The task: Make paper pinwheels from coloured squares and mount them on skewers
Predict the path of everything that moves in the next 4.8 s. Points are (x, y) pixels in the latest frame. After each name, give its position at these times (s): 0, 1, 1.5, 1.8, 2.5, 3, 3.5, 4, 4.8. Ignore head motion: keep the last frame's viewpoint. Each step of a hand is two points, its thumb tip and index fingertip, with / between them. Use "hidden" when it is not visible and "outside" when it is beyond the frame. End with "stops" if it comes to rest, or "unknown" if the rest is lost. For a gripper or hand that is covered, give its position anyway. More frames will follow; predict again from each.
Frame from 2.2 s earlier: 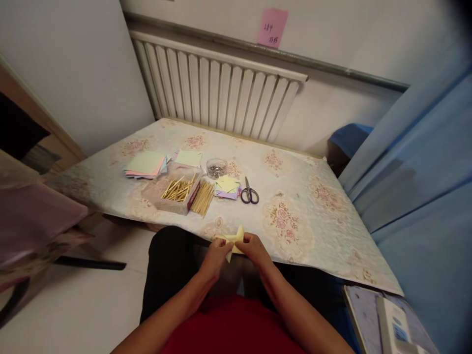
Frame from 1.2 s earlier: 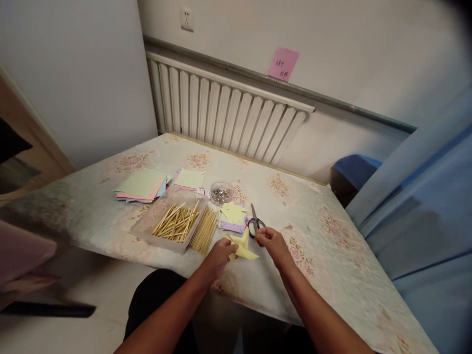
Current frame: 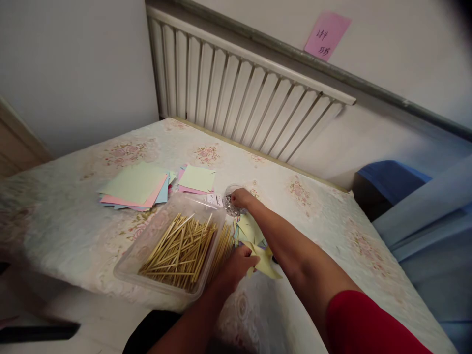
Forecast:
yellow paper pinwheel: (263, 262) (261, 252) stops
small metal pin: hidden (252, 211) (268, 257) (262, 254) hidden hidden hidden hidden hidden
right hand: (235, 204)/(233, 205) (254, 210)/(253, 209) (271, 260)/(268, 263) (268, 257)/(265, 262) (264, 259)/(263, 262) (264, 260)/(261, 264) (265, 262)/(261, 263) stops

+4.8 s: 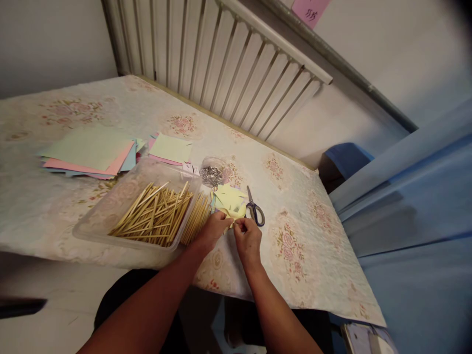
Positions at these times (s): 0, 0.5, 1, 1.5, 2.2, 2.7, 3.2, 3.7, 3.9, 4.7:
right hand: (238, 224)/(236, 225) (238, 223)/(236, 226) (239, 224)/(237, 227) (239, 224)/(236, 228) (238, 224)/(236, 229) (238, 223)/(236, 228) (238, 223)/(235, 227) (236, 221)/(239, 222) (235, 222)/(240, 215) (236, 224)/(235, 218)

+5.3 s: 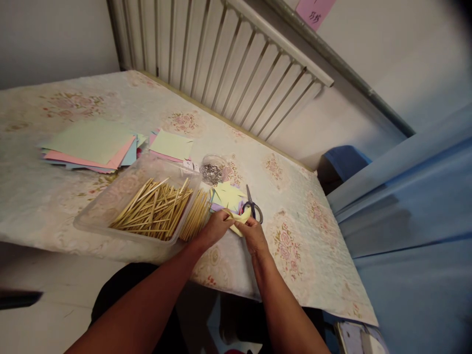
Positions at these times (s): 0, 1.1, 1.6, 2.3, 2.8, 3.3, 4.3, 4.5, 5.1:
yellow paper pinwheel: (237, 220) (250, 263) (274, 261) stops
wooden skewer: hidden hidden hidden hidden (237, 263) (252, 297) outside outside outside
left hand: (234, 221)/(234, 221) (241, 270)/(239, 269) (201, 239)/(203, 237) (199, 226)/(198, 221) (239, 270)/(241, 266) (258, 286)/(255, 295) (296, 333)/(290, 318) (298, 334)/(290, 325) (297, 335)/(289, 326)
right hand: (235, 222)/(234, 217) (253, 264)/(253, 259) (276, 263)/(274, 257) stops

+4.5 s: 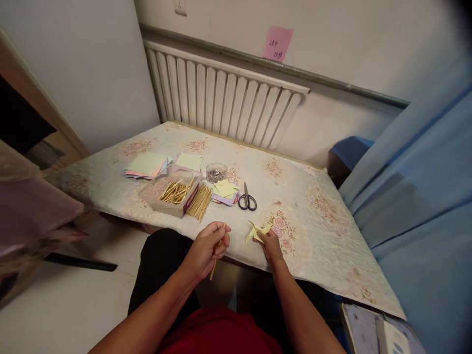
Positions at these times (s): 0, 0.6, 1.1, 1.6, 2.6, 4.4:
wooden skewer: (218, 253) (216, 254) (217, 246) (218, 243) (218, 241) (219, 239)

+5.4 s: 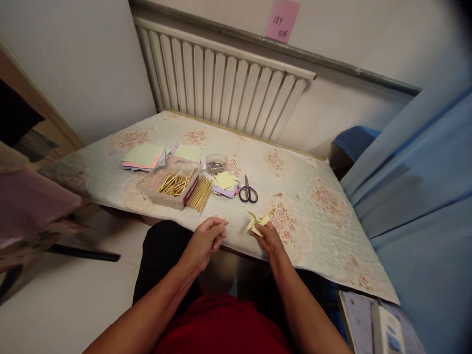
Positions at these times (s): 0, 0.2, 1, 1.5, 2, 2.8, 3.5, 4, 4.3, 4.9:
yellow paper pinwheel: (257, 223) (255, 225) (232, 246) (226, 244) stops
wooden skewer: (221, 230) (221, 230) (225, 233) (227, 236) (229, 236) hidden hidden hidden hidden hidden
left hand: (226, 224)/(226, 227) (227, 225)/(226, 228) (230, 232)/(231, 232) (230, 239)/(228, 238) (231, 240)/(229, 240) (232, 241)/(229, 240) (231, 240)/(229, 241) (231, 241)/(229, 242) stops
right hand: (255, 225)/(257, 220) (253, 226)/(254, 221) (236, 244)/(236, 245) (234, 240)/(231, 242) (236, 240)/(232, 242) (233, 240)/(231, 241) (234, 241)/(231, 243) (233, 241)/(230, 243) (233, 242)/(231, 244) (231, 244)/(231, 246)

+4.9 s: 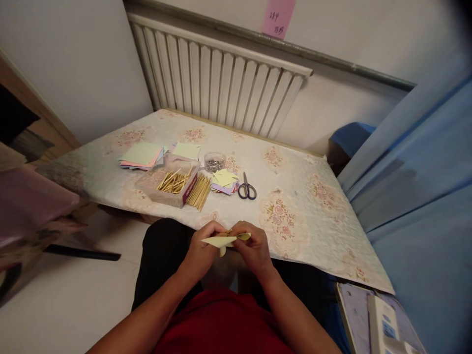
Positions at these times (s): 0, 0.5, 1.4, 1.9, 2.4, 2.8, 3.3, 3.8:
yellow paper pinwheel: (224, 241) (223, 241) (223, 243) (226, 242) (228, 237) stops
right hand: (230, 238)/(230, 239) (233, 239)/(231, 241) (232, 240)/(230, 243) (231, 239)/(231, 241) (230, 236)/(231, 238) (232, 234)/(235, 228) (230, 235)/(232, 227) (230, 236)/(230, 229)

